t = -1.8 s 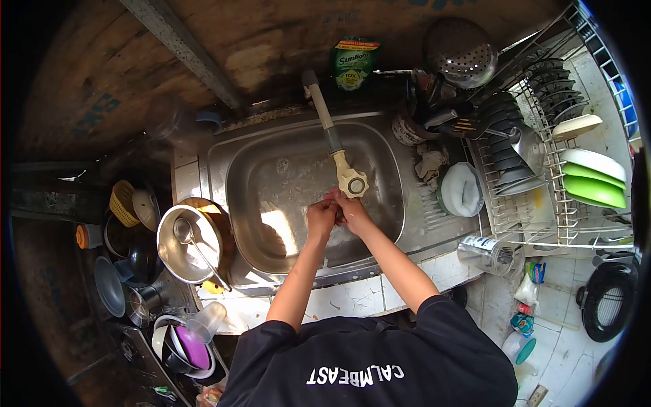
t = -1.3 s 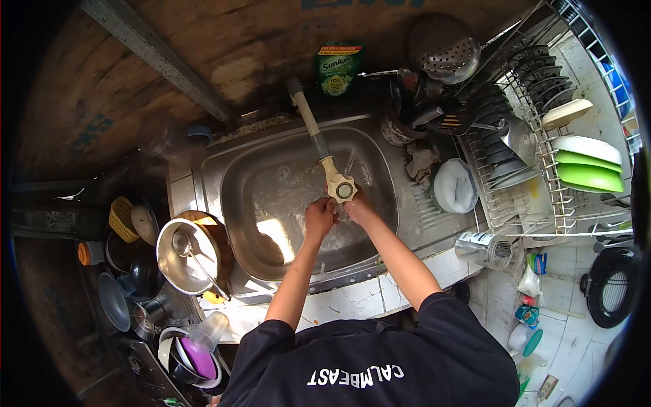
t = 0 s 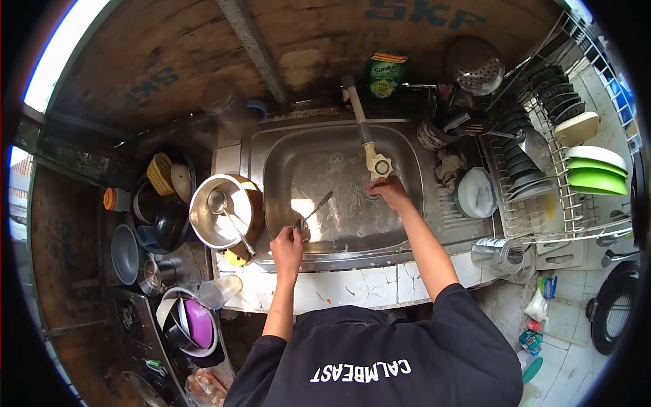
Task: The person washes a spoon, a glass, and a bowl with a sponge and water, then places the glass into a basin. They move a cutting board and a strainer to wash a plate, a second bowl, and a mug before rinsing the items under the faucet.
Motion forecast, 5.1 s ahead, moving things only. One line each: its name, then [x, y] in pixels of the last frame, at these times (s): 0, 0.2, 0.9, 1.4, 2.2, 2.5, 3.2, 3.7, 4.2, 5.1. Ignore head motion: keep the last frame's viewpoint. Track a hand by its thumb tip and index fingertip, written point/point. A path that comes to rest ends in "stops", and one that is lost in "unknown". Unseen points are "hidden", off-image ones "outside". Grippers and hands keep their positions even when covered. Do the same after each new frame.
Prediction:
metal spoon: [314, 212] [304, 221] [163, 326] hidden hidden hidden hidden hidden hidden hidden
clear plastic glass: [219, 292] [219, 292] [219, 292] [219, 292] [238, 299] [305, 278] [365, 191] [369, 186] [369, 185] [373, 196]
left hand: [295, 229]/[294, 230] [288, 240]/[286, 240] [168, 342]/[171, 340] [182, 310]/[184, 307] [245, 313]/[214, 293] [309, 295]/[281, 265] [319, 270]/[288, 236] [317, 278]/[285, 246] [322, 279]/[295, 246] [372, 224]/[349, 188]
right hand: [370, 190]/[367, 185] [369, 203]/[370, 199] [371, 225]/[370, 221] [365, 231]/[365, 227] [315, 262]/[312, 251] [301, 310]/[288, 261] [361, 199]/[375, 170] [365, 188]/[376, 168] [366, 190]/[378, 168] [361, 203]/[379, 185]

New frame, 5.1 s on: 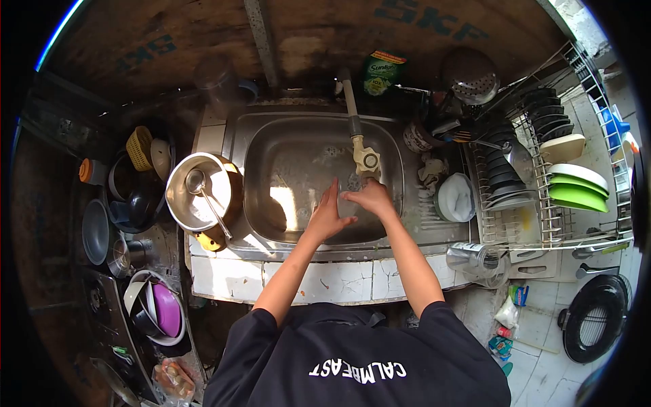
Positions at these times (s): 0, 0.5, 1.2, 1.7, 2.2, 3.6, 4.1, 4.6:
clear plastic glass: [355, 190] [330, 216] [337, 206] [316, 221] [315, 223] [349, 239] [358, 249] [348, 251]
yellow and green sponge: hidden hidden hidden [470, 193] [467, 189] hidden hidden [325, 254]
left hand: [353, 218]/[333, 179] [333, 189]/[343, 200] [339, 218]/[330, 186] [330, 233]/[316, 199] [328, 234]/[311, 200] [355, 249]/[368, 237] [348, 268]/[370, 245] [338, 276]/[357, 261]
right hand: [344, 195]/[363, 180] [452, 175]/[450, 174] [452, 203]/[463, 195] [464, 184]/[461, 190] [461, 187]/[460, 186] [350, 255]/[336, 241] [353, 264]/[341, 254] [339, 268]/[340, 264]

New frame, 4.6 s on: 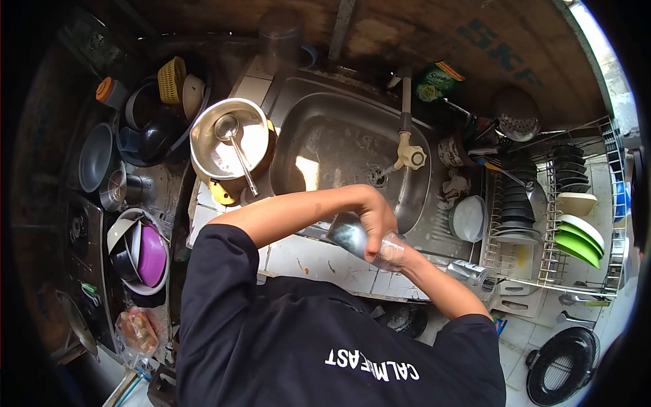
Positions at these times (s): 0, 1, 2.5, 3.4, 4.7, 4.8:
clear plastic glass: [364, 240] [398, 224] [411, 229] [411, 226] [375, 266] [371, 272]
yellow and green sponge: [351, 236] [382, 216] hidden hidden hidden hidden
left hand: [366, 260]/[381, 250] [414, 248]/[430, 251] [435, 256]/[456, 252] [433, 253]/[459, 241] [388, 284]/[404, 273] [383, 288]/[402, 281]
right hand: [363, 254]/[363, 250] [394, 231]/[386, 223] unknown

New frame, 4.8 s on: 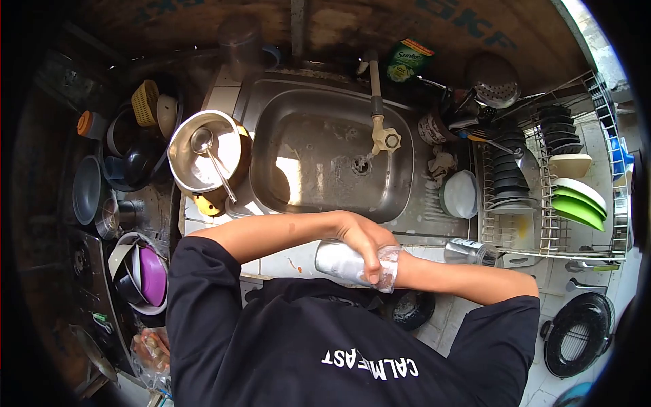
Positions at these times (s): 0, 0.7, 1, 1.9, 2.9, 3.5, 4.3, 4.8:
clear plastic glass: [356, 264] [391, 215] [397, 204] [391, 219] [392, 208] [388, 197] [371, 183] [370, 180]
yellow and green sponge: hidden [375, 206] [374, 207] [367, 209] hidden [403, 199] [399, 196] [390, 222]
left hand: [368, 279]/[391, 269] [411, 243]/[429, 245] [416, 229]/[435, 228] [414, 242]/[434, 241] [413, 225]/[439, 212] [378, 223]/[397, 177] [365, 124]/[397, 143] [350, 131]/[389, 150]
right hand: [358, 271]/[356, 269] [391, 225]/[386, 229] [401, 240]/[395, 225] [393, 197]/[400, 188] [401, 241]/[391, 230] [424, 208]/[397, 185] [379, 197]/[393, 184] [374, 211]/[372, 194]

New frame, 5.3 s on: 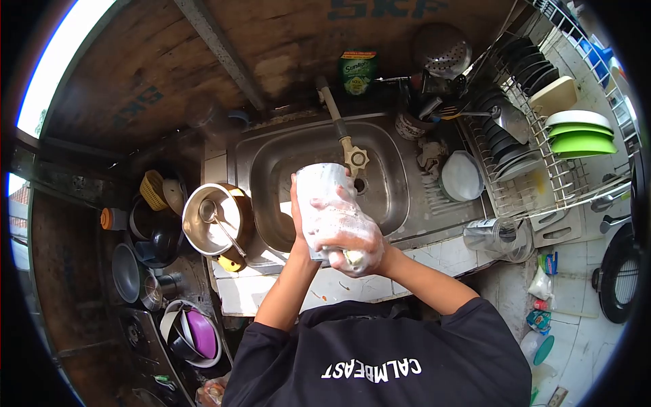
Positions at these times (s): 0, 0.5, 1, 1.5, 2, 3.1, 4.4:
clear plastic glass: [325, 209] [330, 214] [320, 208] [327, 210] [333, 208] [331, 200] [303, 183]
yellow and green sponge: [352, 256] [354, 204] [347, 251] [352, 222] [347, 249] [353, 164] [375, 213]
left hand: [297, 174]/[341, 167] [318, 183]/[334, 176] [288, 184]/[333, 159] [296, 184]/[327, 170] [314, 189]/[335, 169] [309, 191]/[332, 169] [321, 196]/[285, 168]
right hand: [331, 253]/[317, 246] [339, 196]/[331, 182] [326, 247]/[314, 232] [336, 218]/[327, 193] [331, 240]/[308, 225] [352, 168]/[343, 139] [386, 200]/[370, 199]

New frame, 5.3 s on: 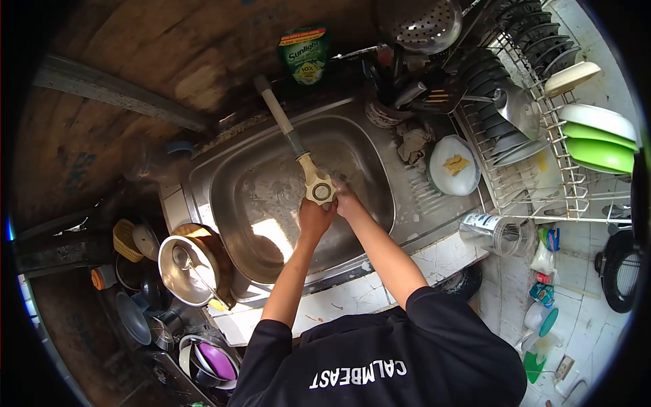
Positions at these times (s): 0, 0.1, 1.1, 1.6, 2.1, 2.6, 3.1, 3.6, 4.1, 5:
clear plastic glass: [323, 198] [324, 194] [347, 175] [343, 159] [316, 206] [308, 215] [296, 217] [318, 208] [327, 201] [327, 221]
left hand: [335, 206]/[322, 187] [328, 209]/[316, 188] [330, 184]/[335, 175] [320, 159]/[320, 155] [324, 227]/[306, 199] [305, 226]/[301, 202] [298, 231]/[285, 203] [318, 228]/[311, 197] [315, 210]/[308, 190] [332, 242]/[323, 225]
right hand: [324, 175]/[321, 176] [325, 169]/[324, 171] [349, 181]/[347, 148] [341, 170]/[356, 135] [314, 213]/[314, 185] [310, 178]/[303, 179] [310, 164]/[301, 166] [329, 201]/[322, 183] [330, 210]/[327, 173] [318, 204]/[324, 193]

